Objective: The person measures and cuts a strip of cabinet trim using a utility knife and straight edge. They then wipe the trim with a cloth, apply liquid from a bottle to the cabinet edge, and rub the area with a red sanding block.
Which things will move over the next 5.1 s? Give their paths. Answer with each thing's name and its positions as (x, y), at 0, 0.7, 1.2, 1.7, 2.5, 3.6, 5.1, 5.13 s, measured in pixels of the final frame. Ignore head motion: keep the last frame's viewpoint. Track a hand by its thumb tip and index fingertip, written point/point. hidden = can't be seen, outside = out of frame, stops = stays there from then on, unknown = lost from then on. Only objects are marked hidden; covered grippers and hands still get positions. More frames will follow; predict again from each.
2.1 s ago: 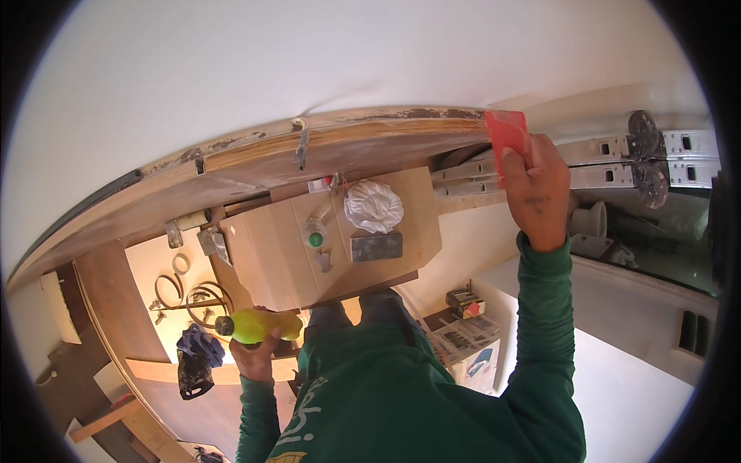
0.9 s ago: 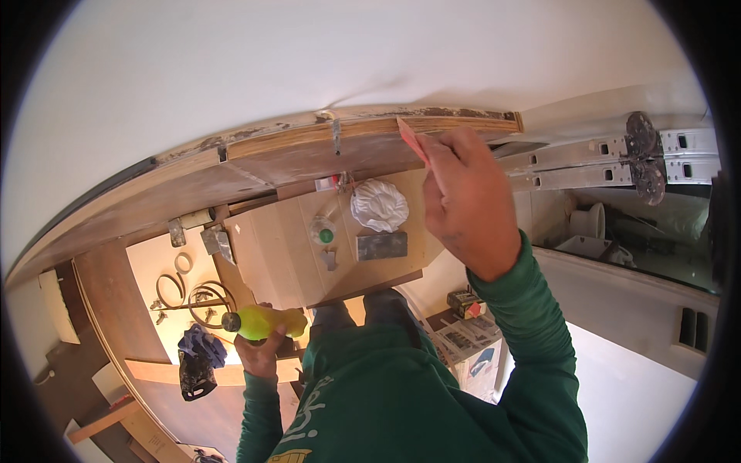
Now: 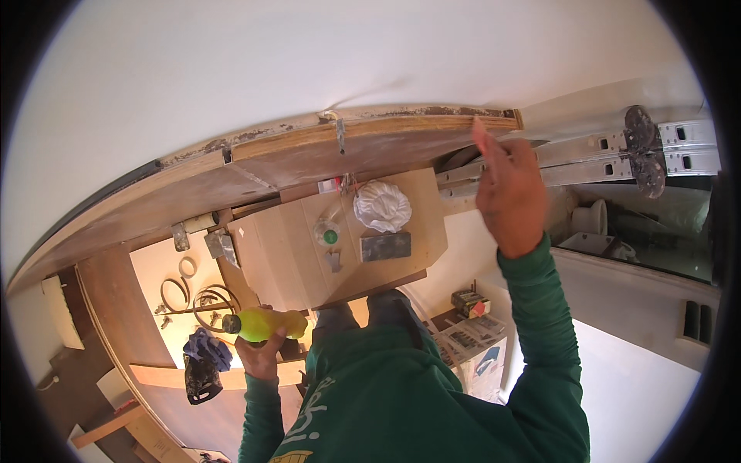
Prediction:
flat red plastic spreader: (480, 138) (382, 153) (427, 141) (411, 140) (485, 138) (452, 152) (332, 157) (328, 157)
yellow-green plastic bottle: (265, 324) (259, 331) (254, 331) (250, 331) (259, 329) (253, 329) (244, 332) (244, 332)
left hand: (283, 330)/(264, 311) (276, 335)/(259, 318) (271, 336)/(254, 318) (267, 334)/(249, 316) (279, 331)/(258, 311) (271, 334)/(253, 314) (261, 336)/(246, 320) (261, 336)/(246, 320)
right hand: (489, 169)/(486, 143) (419, 178)/(394, 139) (451, 172)/(432, 132) (433, 179)/(420, 138) (497, 170)/(488, 133) (481, 175)/(463, 141) (359, 196)/(338, 149) (357, 194)/(335, 148)

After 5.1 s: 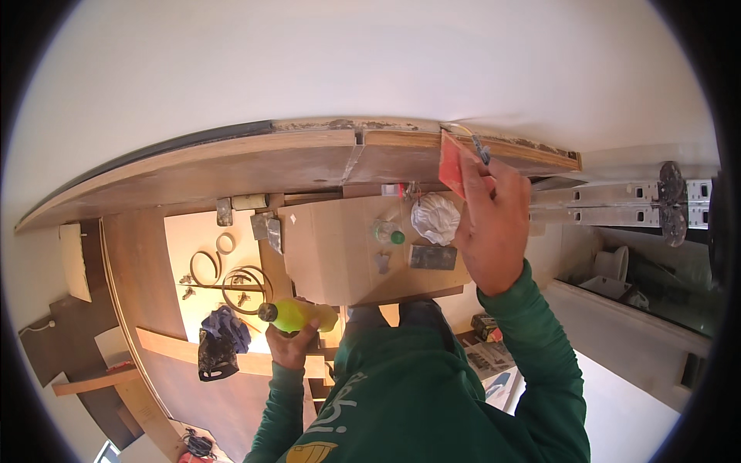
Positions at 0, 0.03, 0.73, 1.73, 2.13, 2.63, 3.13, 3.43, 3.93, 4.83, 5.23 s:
flat red plastic spreader: (453, 166) (448, 164) (480, 188) (364, 167) (393, 164) (418, 165) (357, 154) (384, 161) (398, 156) (345, 186) (530, 209)
right hand: (464, 204)/(465, 160) (463, 202)/(462, 158) (483, 201)/(478, 187) (401, 196)/(366, 155) (423, 199)/(399, 154) (425, 189)/(420, 164) (396, 181)/(370, 149) (417, 200)/(392, 155) (431, 195)/(404, 148) (375, 224)/(366, 180) (537, 215)/(530, 213)

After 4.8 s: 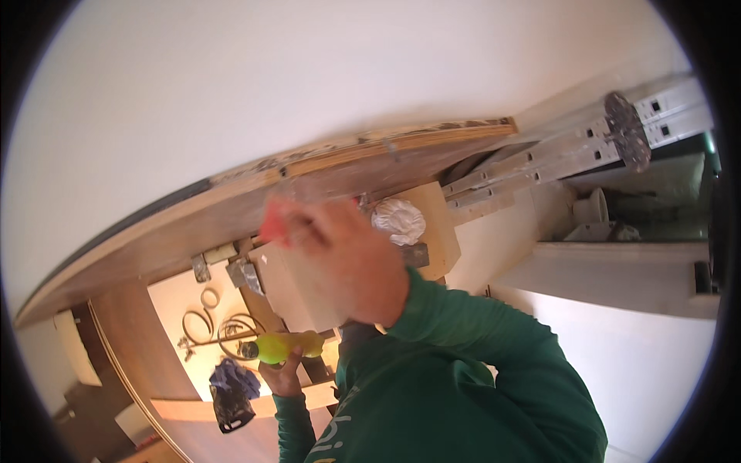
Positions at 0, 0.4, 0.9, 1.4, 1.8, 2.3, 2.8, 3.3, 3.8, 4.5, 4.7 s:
flat red plastic spreader: (278, 220) (468, 186) (502, 148) (481, 219) (436, 397) outside outside outside outside hidden hidden
yellow-green plastic bottle: (282, 347) (285, 353) (330, 372) (436, 384) (469, 410) outside outside (269, 433) outside outside outside
left hand: (299, 348)/(282, 334) (301, 354)/(282, 339) (348, 370)/(326, 358) (463, 381)/(429, 369) (493, 404)/(467, 399) outside outside outside outside unknown
right hand: (316, 246)/(293, 210) (476, 189)/(470, 190) (511, 141)/(508, 151) (497, 220)/(484, 214) (443, 388)/(435, 392) (423, 434)/(433, 438) outside (261, 426)/(249, 438) outside outside outside

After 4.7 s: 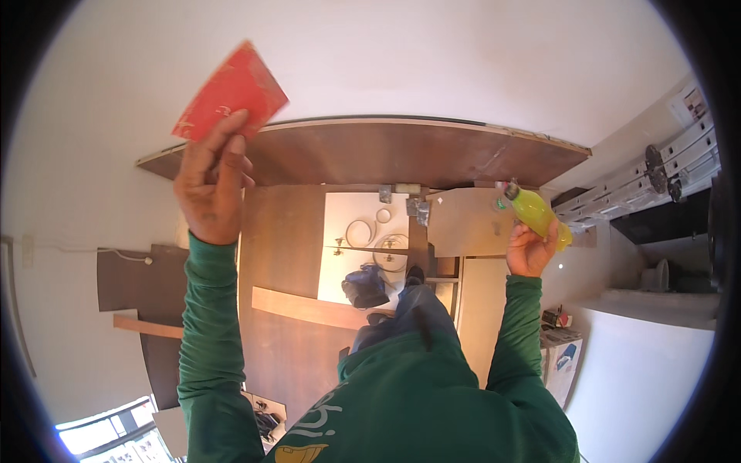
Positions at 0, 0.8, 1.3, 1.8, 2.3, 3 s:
flat red plastic spreader: (232, 98) (300, 370) (318, 349) (313, 321) (323, 308) (320, 317)
yellow-green plastic bottle: (536, 214) (535, 133) (532, 126) (527, 120) (523, 118) (517, 116)
left hand: (238, 144)/(240, 121) (305, 373)/(303, 372) (322, 355)/(321, 354) (322, 329)/(320, 326) (326, 318)/(325, 316) (322, 326)/(321, 325)
right hand: (554, 221)/(543, 208) (525, 126)/(529, 130) (519, 124)/(525, 128) (515, 119)/(522, 127) (509, 117)/(517, 122) (504, 120)/(515, 124)

